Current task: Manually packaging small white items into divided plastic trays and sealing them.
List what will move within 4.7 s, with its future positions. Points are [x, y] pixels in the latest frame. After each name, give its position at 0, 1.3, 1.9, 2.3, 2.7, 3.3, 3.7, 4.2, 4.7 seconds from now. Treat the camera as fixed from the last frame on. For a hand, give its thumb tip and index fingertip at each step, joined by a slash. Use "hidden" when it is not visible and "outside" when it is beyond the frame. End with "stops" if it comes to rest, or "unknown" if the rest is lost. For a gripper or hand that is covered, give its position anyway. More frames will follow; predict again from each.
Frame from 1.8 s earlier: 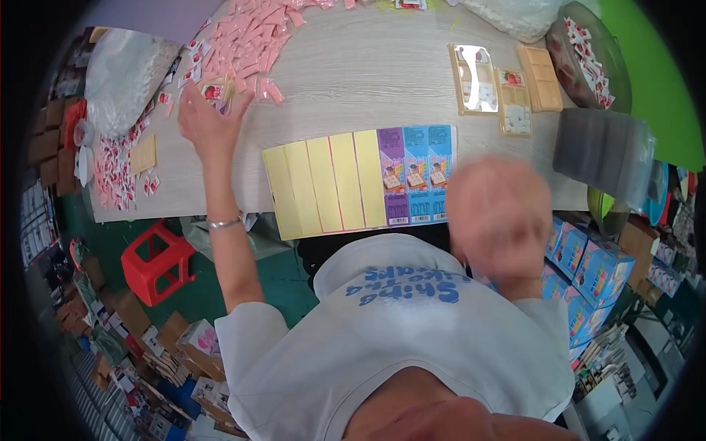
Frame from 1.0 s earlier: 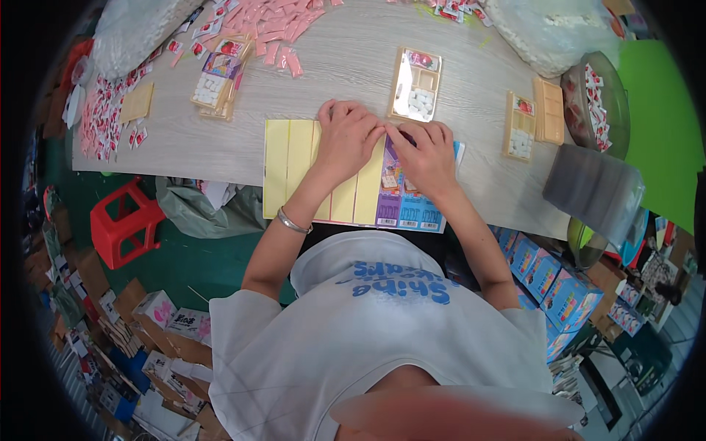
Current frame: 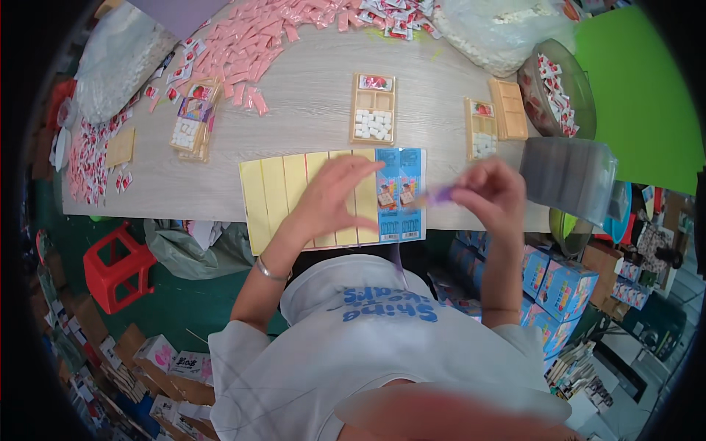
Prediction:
filled candy tray with clear lid: [374, 108] [374, 108] [377, 110] [404, 153] [435, 150] [389, 229] [211, 127] [192, 109] [188, 111]
filled candy tray with clear lid: [482, 130] [482, 130] [482, 130] [482, 130] [482, 130] [482, 130] [482, 130] [479, 124] [397, 88]
purple label strip: [417, 209] [376, 98] [379, 104] [395, 144] [411, 151] [400, 228] [211, 116] [193, 102] [189, 101]
left hand: [376, 201]/[372, 162] [363, 100]/[343, 99] [369, 104]/[358, 91] [382, 140]/[381, 108] [381, 149]/[324, 99] [381, 237]/[392, 228] [205, 114]/[203, 94] [214, 117]/[169, 97] [363, 184]/[347, 145]
right hand: [451, 193]/[475, 182] [386, 105]/[409, 94] [397, 105]/[414, 92] [417, 124]/[412, 105] [441, 166]/[444, 143] [402, 232]/[405, 227] [444, 175]/[448, 156] [472, 140]/[495, 124] [381, 110]/[407, 85]

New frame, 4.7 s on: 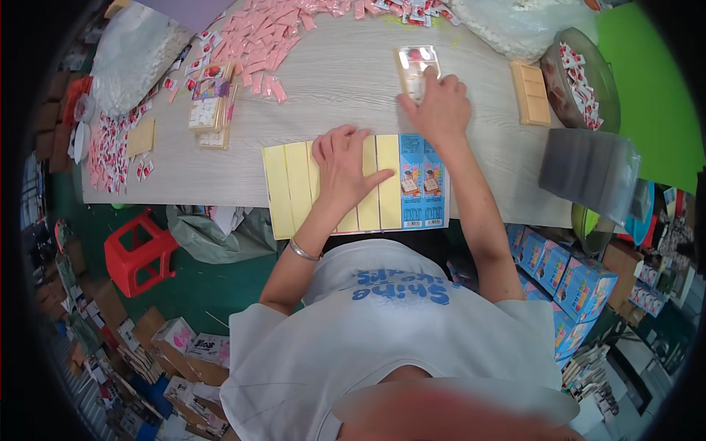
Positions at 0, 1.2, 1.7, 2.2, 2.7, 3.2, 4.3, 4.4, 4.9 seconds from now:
filled candy tray with clear lid: [420, 75] [405, 86] [405, 86] [398, 101] [400, 102] [400, 102] [434, 148] [434, 145] [442, 199]
blue label strip: [411, 181] [413, 193] [525, 287] [502, 176] [419, 83] [411, 82] [471, 134] [474, 141] [437, 172]
left hand: [385, 170]/[369, 131] [388, 142]/[382, 138] [383, 132]/[377, 114] [429, 139]/[423, 77] [387, 89]/[382, 98] [386, 93]/[372, 99] [412, 139]/[408, 111] [419, 141]/[408, 108] [410, 188]/[398, 169]
right hand: [404, 97]/[430, 73] [415, 152]/[411, 145] [573, 282]/[578, 277] [522, 155]/[539, 145] [438, 91]/[451, 87] [425, 94]/[441, 87] [449, 122]/[448, 105] [460, 143]/[454, 124] [436, 203]/[439, 187]

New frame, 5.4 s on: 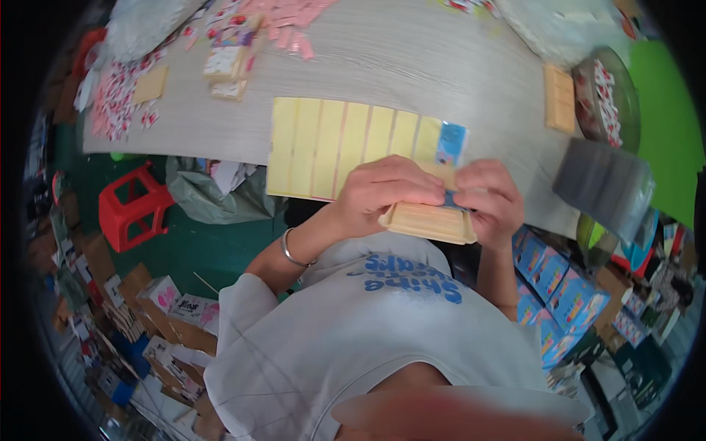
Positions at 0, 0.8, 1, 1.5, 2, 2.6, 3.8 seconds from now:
filled candy tray with clear lid: [430, 209] [251, 52] [246, 69] outside outside outside outside
stack of labeled candy trays: [233, 63] [247, 56] [237, 58] outside outside outside outside
blue label strip: [450, 198] [249, 40] [243, 60] outside outside outside outside
pile of pink packets: [287, 15] [287, 15] [287, 15] [287, 15] outside outside outside
bunch of strawberry sachets: hidden [216, 11] [216, 11] [216, 11] [216, 11] [216, 11] [190, 18]
left hand: [427, 216]/[434, 194] [243, 40]/[244, 59] [227, 51]/[236, 49] [213, 40]/[221, 25] outside [314, 2]/outside [209, 16]/[204, 12]
right hand: [436, 206]/[451, 195] [246, 56]/[270, 61] [237, 70]/[256, 57] outside outside outside outside

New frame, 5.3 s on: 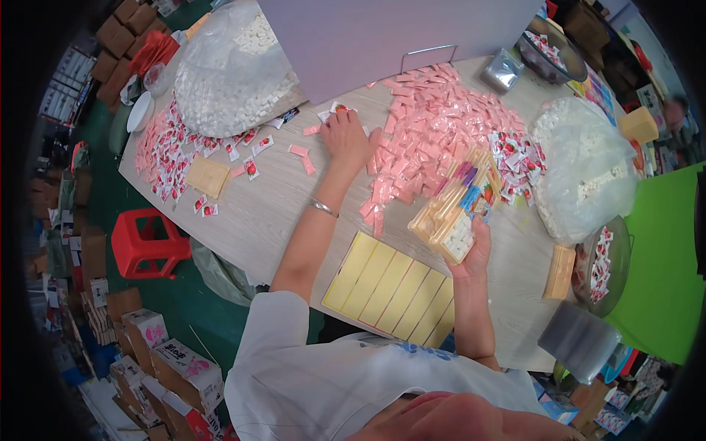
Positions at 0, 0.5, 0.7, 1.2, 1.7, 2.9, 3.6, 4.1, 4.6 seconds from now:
filled candy tray with clear lid: [469, 220] [451, 190] [432, 137] [423, 119] [433, 116] [374, 102] [338, 143] stops
stack of labeled candy trays: [456, 207] [442, 177] [427, 134] [417, 117] [428, 114] [386, 107] [384, 134] stops
blue label strip: [477, 203] [461, 178] [444, 126] [434, 105] [446, 106] [379, 100] [346, 148] stops
yellow label backing sheet: [397, 292] [397, 292] [397, 292] [397, 292] [397, 292] [397, 292] [395, 294] [401, 299] [404, 312]
few strawberry sachets: [334, 112] [362, 122] [310, 115] [271, 139] [271, 139] hidden hidden hidden hidden
left hand: [378, 131]/[351, 113] [372, 124]/[365, 116] [320, 111]/[312, 110] [348, 137]/[339, 136] [369, 144]/[353, 121] [407, 260]/[413, 227] [399, 294]/[400, 262] [460, 315]/[466, 285] [459, 321]/[463, 293]
right hand: [477, 215]/[458, 193] [449, 183]/[435, 165] [431, 132]/[419, 120] [428, 110]/[415, 102] [434, 110]/[422, 99] [356, 112]/[377, 114] [472, 304]/[482, 298] [550, 285]/[552, 286] [555, 277]/[554, 282]

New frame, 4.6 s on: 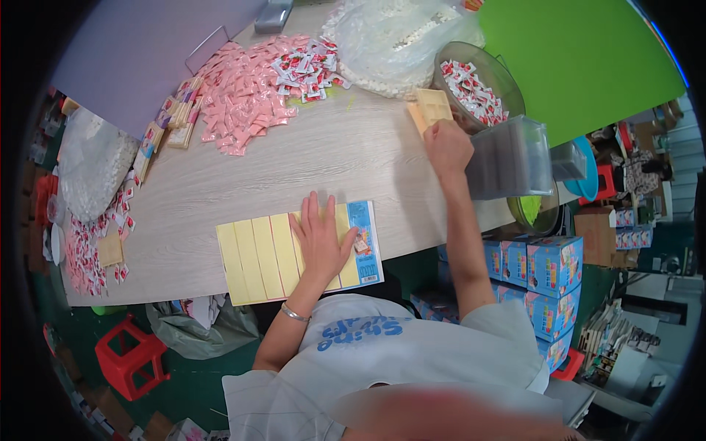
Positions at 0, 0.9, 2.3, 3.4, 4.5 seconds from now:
beige divided plastic tray: [435, 110] [278, 182] [257, 177] [232, 182] [232, 182]
beige divided plastic tray: hidden [432, 121] [295, 170] [266, 175] [266, 175]
beige divided plastic tray: hidden hidden [334, 153] [321, 160] [297, 165]
beige divided plastic tray: hidden hidden hidden [389, 137] [341, 156]
left hand: [351, 227]/[331, 198] [274, 192]/[278, 167] [295, 181]/[287, 161] [328, 176]/[324, 147] [345, 170]/[342, 146]
right hand: [426, 129]/[431, 135] [430, 133]/[435, 137] [338, 167]/[343, 170] [387, 154]/[391, 160] [404, 151]/[408, 156]

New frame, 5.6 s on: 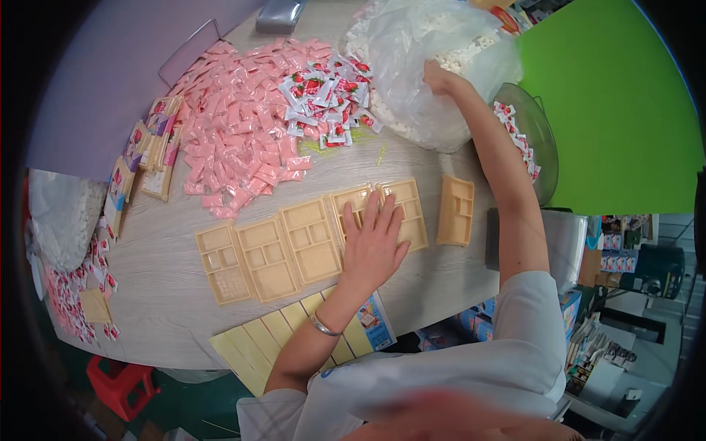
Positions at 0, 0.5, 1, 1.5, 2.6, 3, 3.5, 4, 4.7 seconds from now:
beige divided plastic tray: [404, 215] [411, 227] [411, 227] [411, 227] [411, 227] [411, 227] [403, 232] stops
handful of small white candies: hidden [452, 62] [434, 225] [421, 254] [424, 256] [424, 256] [416, 251] [410, 251] [408, 253]
left hand: [407, 243]/[400, 210] [418, 254]/[409, 211] [406, 259]/[397, 201] [404, 259]/[394, 201] [422, 274]/[421, 234] [416, 268]/[401, 227] [407, 272]/[409, 242] [407, 280]/[401, 246] [410, 286]/[410, 253]
right hand: [424, 83]/[419, 76] [445, 46]/[453, 49] [428, 192]/[420, 199] [433, 218]/[427, 224] [442, 234]/[437, 237] [430, 244]/[426, 240] [413, 247]/[416, 234] [421, 240]/[422, 232] [418, 242]/[418, 231]

